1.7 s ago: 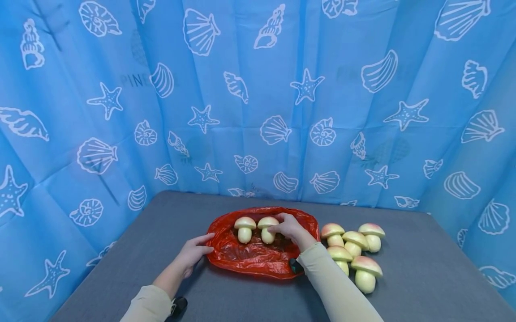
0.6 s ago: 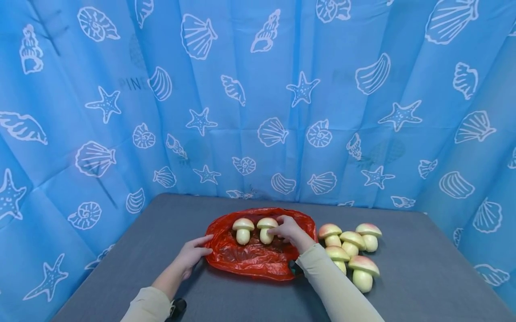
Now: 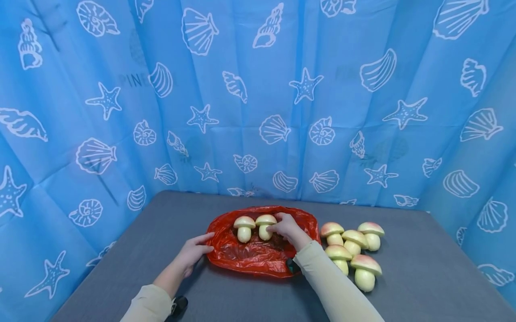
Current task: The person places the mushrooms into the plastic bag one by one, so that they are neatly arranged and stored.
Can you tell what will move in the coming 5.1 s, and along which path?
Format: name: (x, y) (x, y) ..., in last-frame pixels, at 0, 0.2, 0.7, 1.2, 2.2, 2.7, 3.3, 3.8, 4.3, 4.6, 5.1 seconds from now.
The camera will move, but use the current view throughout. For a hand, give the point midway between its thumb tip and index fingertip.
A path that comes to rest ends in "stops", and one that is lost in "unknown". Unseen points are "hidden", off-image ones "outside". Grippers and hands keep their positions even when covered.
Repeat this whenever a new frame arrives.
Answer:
right hand: (275, 223) (276, 223) (285, 220) (297, 216) (324, 210) (342, 213) (355, 225) (363, 237) (366, 247) (369, 252) (370, 262)

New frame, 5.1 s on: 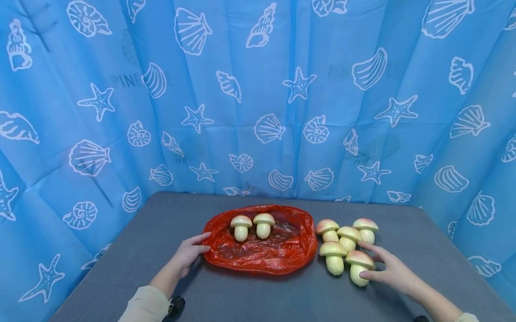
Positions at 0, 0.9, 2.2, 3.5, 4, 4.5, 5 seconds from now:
cream mushroom with pinkish cap: (360, 267) (360, 266) (363, 265) (351, 243) (342, 236) (331, 230) (324, 228)
right hand: (364, 257) (361, 267) (366, 263) (355, 243) (345, 235) (336, 228) (329, 225)

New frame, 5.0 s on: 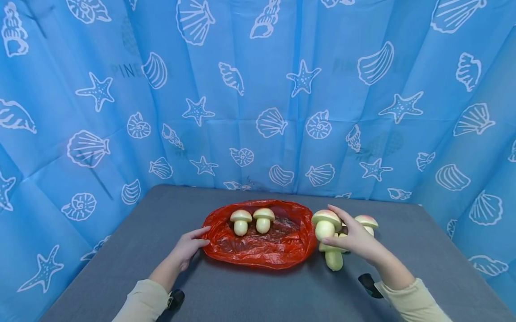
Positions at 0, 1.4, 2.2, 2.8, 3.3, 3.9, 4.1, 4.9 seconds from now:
cream mushroom with pinkish cap: (326, 224) (293, 222) (287, 222) stops
right hand: (330, 222) (299, 221) (295, 221) (295, 221) (294, 221) (305, 216) (313, 215) (336, 228)

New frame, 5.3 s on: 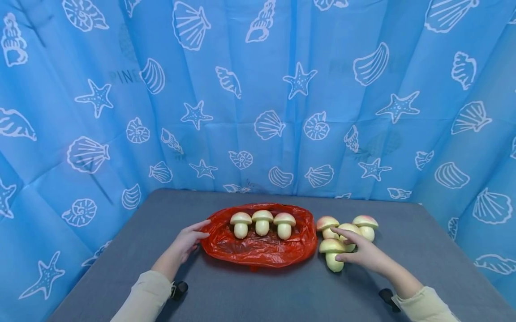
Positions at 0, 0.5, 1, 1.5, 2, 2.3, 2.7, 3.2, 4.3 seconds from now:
cream mushroom with yellowish cap: (333, 254) (333, 254) (331, 252) (331, 252) (331, 242) (326, 237) (312, 230) (300, 226) (279, 224)
right hand: (338, 244) (336, 246) (334, 246) (335, 244) (337, 233) (333, 228) (318, 222) (306, 217) (286, 214)

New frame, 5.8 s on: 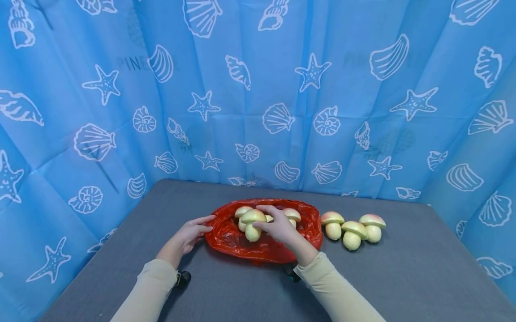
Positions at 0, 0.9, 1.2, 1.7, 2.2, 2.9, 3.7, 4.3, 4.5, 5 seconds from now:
cream mushroom with yellowish cap: (253, 224) (235, 232) (230, 234) stops
right hand: (259, 215) (240, 224) (238, 227) (241, 228) (249, 228) (264, 222) (292, 215) (316, 213) (323, 213) (335, 211)

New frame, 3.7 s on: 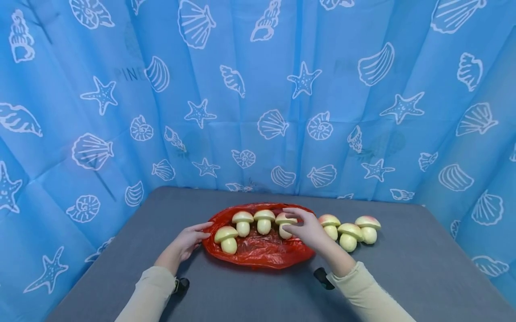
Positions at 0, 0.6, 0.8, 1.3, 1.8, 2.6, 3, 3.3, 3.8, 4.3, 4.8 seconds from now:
right hand: (288, 218) (311, 215) (318, 215) (330, 213) (344, 215) (362, 224) (370, 226) stops

